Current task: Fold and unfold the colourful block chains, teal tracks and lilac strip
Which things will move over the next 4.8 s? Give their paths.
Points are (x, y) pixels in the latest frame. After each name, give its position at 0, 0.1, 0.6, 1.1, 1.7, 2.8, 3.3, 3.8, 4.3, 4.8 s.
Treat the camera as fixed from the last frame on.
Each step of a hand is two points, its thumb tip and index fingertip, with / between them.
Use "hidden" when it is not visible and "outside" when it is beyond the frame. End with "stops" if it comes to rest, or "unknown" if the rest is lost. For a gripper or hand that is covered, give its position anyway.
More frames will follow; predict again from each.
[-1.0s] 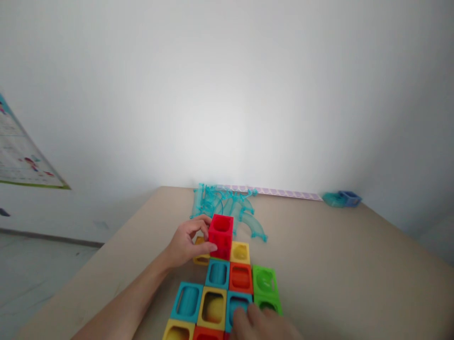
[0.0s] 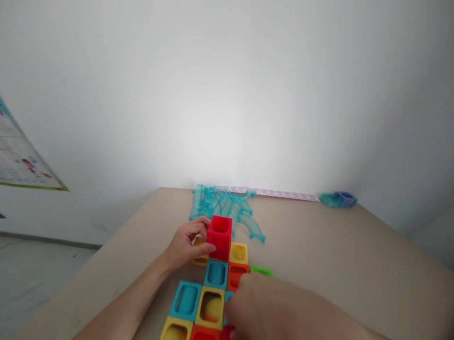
red two-cube block chain: (220, 239) (220, 239) (220, 240) (220, 244) (219, 245) (293, 221) (297, 227) stops
red cube block: (228, 333) (238, 324) (231, 205) (219, 217) (220, 217) (321, 235) (323, 236) (325, 230) stops
left hand: (214, 247)/(212, 243) (214, 247)/(212, 244) (214, 247)/(210, 245) (214, 247)/(209, 245) (216, 250)/(210, 245) (218, 255)/(210, 254) (217, 249)/(213, 252) (214, 240)/(216, 243) stops
right hand: (232, 313)/(242, 335) (238, 307)/(249, 330) (241, 203)/(234, 210) (232, 211)/(226, 214) (221, 240)/(218, 221) (295, 224)/(293, 215) (311, 230)/(298, 219) (238, 259)/(236, 253) (219, 266)/(220, 249) (221, 263)/(223, 251)

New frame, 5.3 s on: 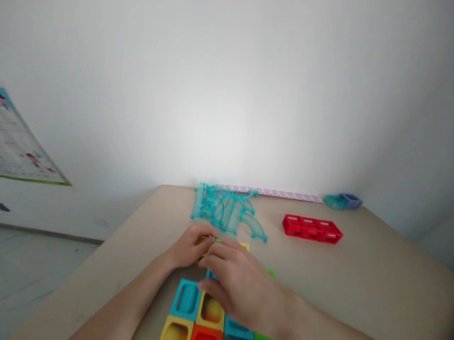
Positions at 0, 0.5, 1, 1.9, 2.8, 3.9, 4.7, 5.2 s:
blue cube block: (187, 298) (187, 298) (189, 281) (210, 224) (213, 229) (206, 232) (203, 231) (207, 235)
blue cube block: (211, 275) (211, 275) (211, 275) (211, 275) (208, 276) (225, 229) (222, 228) (228, 233)
left hand: (218, 239)/(219, 246) (218, 239)/(218, 246) (217, 237)/(218, 245) (206, 220)/(207, 221) (210, 224)/(210, 226) (216, 244)/(216, 224) (213, 233)/(214, 217) (219, 236)/(219, 221)
right hand: (199, 289)/(203, 279) (176, 320)/(195, 297) (197, 295)/(196, 291) (223, 299)/(197, 291) (216, 274)/(211, 271) (231, 215)/(229, 224) (229, 249)/(232, 222) (235, 311)/(236, 318)

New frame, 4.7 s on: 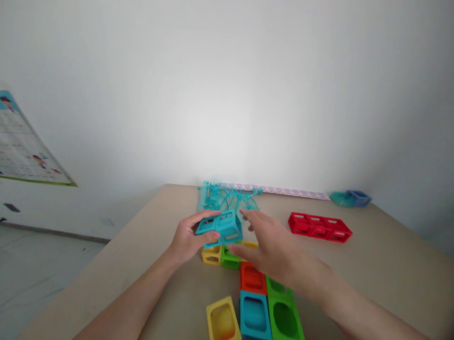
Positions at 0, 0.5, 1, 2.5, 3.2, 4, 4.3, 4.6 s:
blue cube block: (229, 228) (233, 232) (233, 231) (232, 233) (234, 236) (231, 233) (226, 229) (228, 231)
blue cube block: (255, 314) (255, 317) (255, 320) (255, 234) (250, 238) (253, 232) (248, 229) (249, 232)
left hand: (219, 233)/(219, 215) (225, 235)/(224, 220) (225, 234)/(224, 220) (222, 238)/(224, 226) (225, 241)/(224, 218) (220, 231)/(219, 215) (213, 223)/(217, 216) (216, 225)/(218, 216)
right hand: (236, 248)/(238, 221) (244, 311)/(245, 318) (260, 292)/(261, 307) (246, 218)/(253, 225) (230, 241)/(230, 223) (244, 239)/(238, 221) (245, 238)/(232, 213) (245, 240)/(230, 219)

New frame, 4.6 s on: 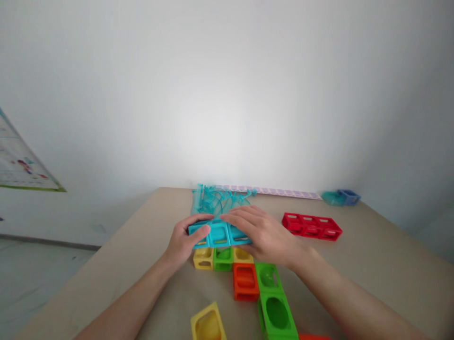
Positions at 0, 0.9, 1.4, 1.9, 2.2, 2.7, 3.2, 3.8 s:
red two-cube block chain: (302, 225) (302, 225) (302, 225) (302, 225) (303, 226) (314, 225) stops
blue cube block: (200, 234) (305, 262) (316, 262) (316, 262) (316, 262) (316, 262) (313, 266) (326, 264)
blue cube block: (220, 233) (336, 272) (358, 269) stops
blue cube block: (240, 234) (358, 271) (363, 272) (367, 273) (367, 273) (367, 273) (374, 266) (391, 269)
left hand: (208, 228)/(210, 219) (215, 239)/(220, 236) (213, 240)/(219, 237) (213, 240)/(219, 239) (214, 240)/(221, 238) (214, 240)/(220, 239) (213, 241)/(220, 240) (215, 242)/(221, 243)
right hand: (236, 242)/(221, 221) (339, 272)/(327, 246) (331, 247)/(322, 220) (312, 224)/(298, 202) (305, 232)/(295, 217) (309, 216)/(305, 201) (304, 241)/(298, 219) (317, 237)/(311, 217)

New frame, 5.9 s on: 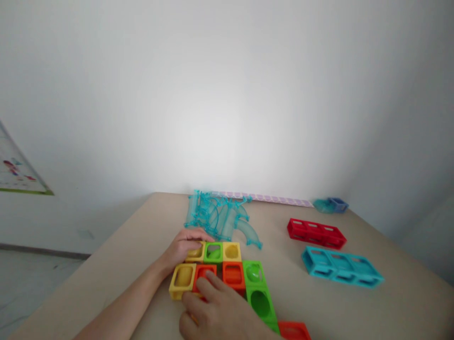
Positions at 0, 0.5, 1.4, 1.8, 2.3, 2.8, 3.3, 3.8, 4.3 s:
orange cube block: (233, 276) (233, 276) (227, 283) (230, 264) (209, 246) (204, 236) (202, 235) (200, 232) (197, 228)
orange cube block: (206, 277) (212, 274) (212, 274) (212, 274) (212, 274) (214, 273) (213, 274) (217, 261) (207, 268)
yellow cube block: hidden (211, 309) (211, 309) (211, 309) (211, 309) (211, 309) (220, 312) (216, 291) (221, 281)
left hand: (202, 246)/(214, 243) (207, 248)/(214, 241) (209, 247)/(216, 242) (204, 256)/(214, 236) (211, 254)/(209, 238) (208, 238)/(203, 235) (206, 237)/(202, 235) (202, 229)/(202, 231) (198, 225)/(200, 230)
right hand: (182, 327)/(189, 322) (247, 264)/(227, 253) (234, 276)/(231, 284) (235, 245)/(235, 255) (223, 243)/(227, 242) (211, 283)/(218, 254) (225, 267)/(215, 245) (228, 264)/(223, 262) (223, 266)/(215, 273)

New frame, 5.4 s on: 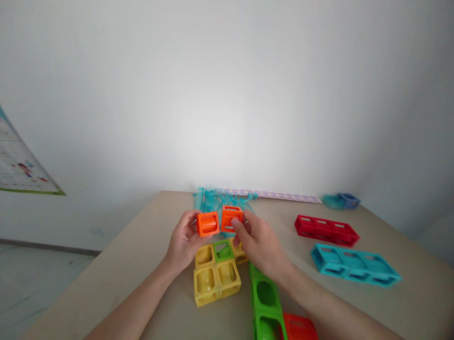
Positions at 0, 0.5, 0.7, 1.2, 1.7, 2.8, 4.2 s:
orange cube block: (208, 224) (205, 231) (198, 229) (202, 230) (205, 235) (205, 237) (209, 237)
orange cube block: (232, 219) (225, 230) (220, 229) (223, 230) (227, 238) stops
orange cube block: (301, 328) (301, 328) (301, 328) (301, 328) (301, 328) hidden (228, 335)
green three-cube block chain: (266, 295) (266, 295) (266, 295) (266, 295) (266, 295) (241, 306) (229, 298)
left hand: (212, 234)/(203, 217) (215, 243)/(209, 224) (206, 230)/(206, 223) (213, 242)/(212, 221) (216, 248)/(211, 222) (215, 251)/(212, 224) (219, 250)/(216, 227)
right hand: (235, 221)/(237, 232) (228, 226)/(232, 240) (225, 236)/(233, 242) (225, 233)/(234, 242) (285, 323)/(286, 307) (243, 319)/(246, 331) (215, 332)/(222, 339)

